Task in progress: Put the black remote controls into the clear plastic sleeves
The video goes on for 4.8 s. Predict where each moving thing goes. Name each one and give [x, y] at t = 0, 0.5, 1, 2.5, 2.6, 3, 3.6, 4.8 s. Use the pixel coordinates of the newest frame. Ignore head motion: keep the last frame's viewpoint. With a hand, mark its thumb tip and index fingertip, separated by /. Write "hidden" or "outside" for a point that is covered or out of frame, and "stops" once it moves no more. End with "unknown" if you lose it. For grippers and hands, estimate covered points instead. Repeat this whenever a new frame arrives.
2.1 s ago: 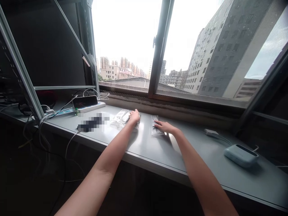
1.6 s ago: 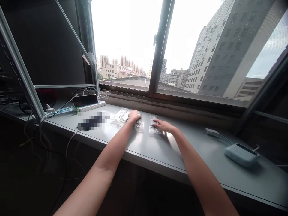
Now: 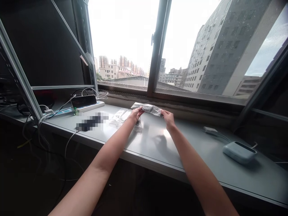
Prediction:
black remote control: [147, 109] [148, 108] [152, 107] [169, 111] [167, 112] [160, 120] [157, 122] [156, 123]
clear plastic sleeve: [146, 109] [147, 108] [149, 106] hidden [148, 122] [149, 130] [147, 127] [148, 125]
left hand: [142, 107]/[142, 107] [144, 106]/[144, 105] [148, 107]/[148, 106] unknown
right hand: [161, 110]/[158, 111] [159, 113]/[157, 113] [159, 109]/[159, 112] [181, 117]/[180, 113] [178, 117]/[176, 113] [164, 122]/[165, 118] [155, 125]/[156, 119] [153, 126]/[154, 121]

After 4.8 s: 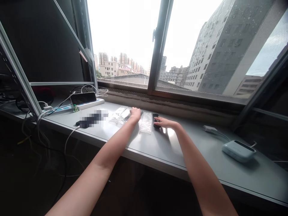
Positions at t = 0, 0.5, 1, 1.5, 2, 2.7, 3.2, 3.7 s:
black remote control: [137, 119] [137, 121] [139, 115] [148, 106] [147, 105] [146, 105] [150, 108] [152, 107]
clear plastic sleeve: [137, 119] [137, 121] [139, 115] [147, 105] [146, 105] [145, 105] [149, 107] [150, 107]
left hand: [141, 111]/[141, 112] [139, 108]/[136, 109] [140, 110]/[137, 111] [142, 103]/[144, 104] [142, 103]/[143, 104] [140, 103]/[142, 104] [147, 106]/[147, 107] [149, 106]/[150, 108]
right hand: [153, 124]/[154, 119] [153, 123]/[154, 119] [153, 123]/[153, 119] [157, 110]/[156, 109] [159, 107]/[157, 106] [161, 106]/[158, 107] [157, 110]/[154, 109] [158, 111]/[154, 112]

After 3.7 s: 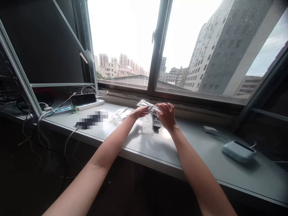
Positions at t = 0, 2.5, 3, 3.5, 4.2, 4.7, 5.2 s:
black remote control: [150, 108] [157, 105] [174, 107] [173, 110] [166, 121] [164, 123] [163, 123]
clear plastic sleeve: [148, 107] [134, 109] [139, 114] [144, 121] [147, 122] stops
left hand: [149, 107]/[149, 109] [131, 109]/[133, 106] unknown
right hand: [157, 111]/[153, 112] [169, 104]/[167, 99] [185, 105]/[185, 101] [178, 104]/[175, 107] [163, 120]/[165, 112] [161, 124]/[162, 117] [160, 120]/[160, 117]

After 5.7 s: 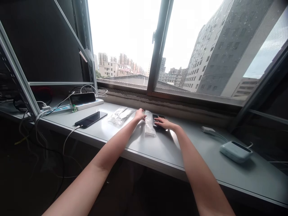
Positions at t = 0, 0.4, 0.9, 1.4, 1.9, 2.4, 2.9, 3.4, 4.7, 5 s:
clear plastic sleeve: [149, 126] [150, 125] [142, 122] [143, 123] stops
clear plastic sleeve: [149, 123] [150, 122] [143, 119] [143, 121] stops
black remote control: [123, 116] [123, 116] [123, 116] [123, 116] [123, 116] [123, 116] [123, 116] [122, 116] [137, 104] [139, 106]
clear plastic sleeve: [122, 116] [122, 116] [122, 116] [122, 116] [122, 116] [122, 116] [122, 116] [121, 117] [136, 103] [138, 105]
left hand: [147, 116]/[144, 111] [148, 118]/[145, 114] [140, 116]/[140, 112] [140, 117]/[142, 116] [147, 115]/[145, 111] [150, 121]/[149, 117] [150, 121]/[150, 118] [135, 115]/[131, 109] [133, 102]/[135, 102] [136, 104]/[138, 104]
right hand: [153, 122]/[154, 119] [152, 123]/[154, 119] [151, 123]/[154, 119] [150, 123]/[153, 116] [149, 122]/[153, 115] [151, 120]/[156, 112] [153, 120]/[156, 112] [154, 119]/[155, 113] [149, 116]/[146, 113] [149, 112]/[147, 112]

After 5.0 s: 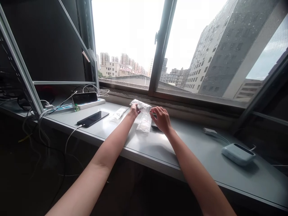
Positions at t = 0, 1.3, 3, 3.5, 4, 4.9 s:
black remote control: [141, 106] [150, 109] [148, 110] [144, 108] [147, 107] [161, 103]
clear plastic sleeve: [140, 106] [149, 108] [147, 109] [142, 108] [144, 106] [138, 107]
left hand: [137, 105]/[140, 104] [150, 107]/[151, 109] [139, 108]/[140, 107] [132, 108]/[132, 106] [130, 107]/[133, 105] [131, 110]/[131, 108]
right hand: [151, 113]/[149, 112] [157, 113]/[152, 112] [154, 113]/[150, 113] [154, 112]/[150, 112] [159, 109]/[155, 105] [176, 105]/[175, 99]

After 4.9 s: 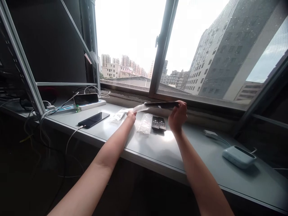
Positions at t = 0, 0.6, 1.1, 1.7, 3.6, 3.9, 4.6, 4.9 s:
black remote control: [162, 105] [173, 108] [173, 110] [173, 113] [171, 127] stops
clear plastic sleeve: [139, 109] [145, 119] [145, 123] [146, 122] [146, 119] [145, 122] stops
left hand: [132, 112]/[132, 109] [144, 113]/[144, 111] [147, 111]/[143, 106] [151, 120]/[150, 117] [141, 113]/[143, 112] [141, 116]/[142, 115] [144, 117]/[142, 117] [147, 120]/[142, 119]
right hand: [177, 107]/[175, 101] [188, 106]/[186, 102] [186, 107]/[183, 103] [184, 107]/[183, 109] [167, 122]/[170, 124] [165, 125]/[170, 126] stops

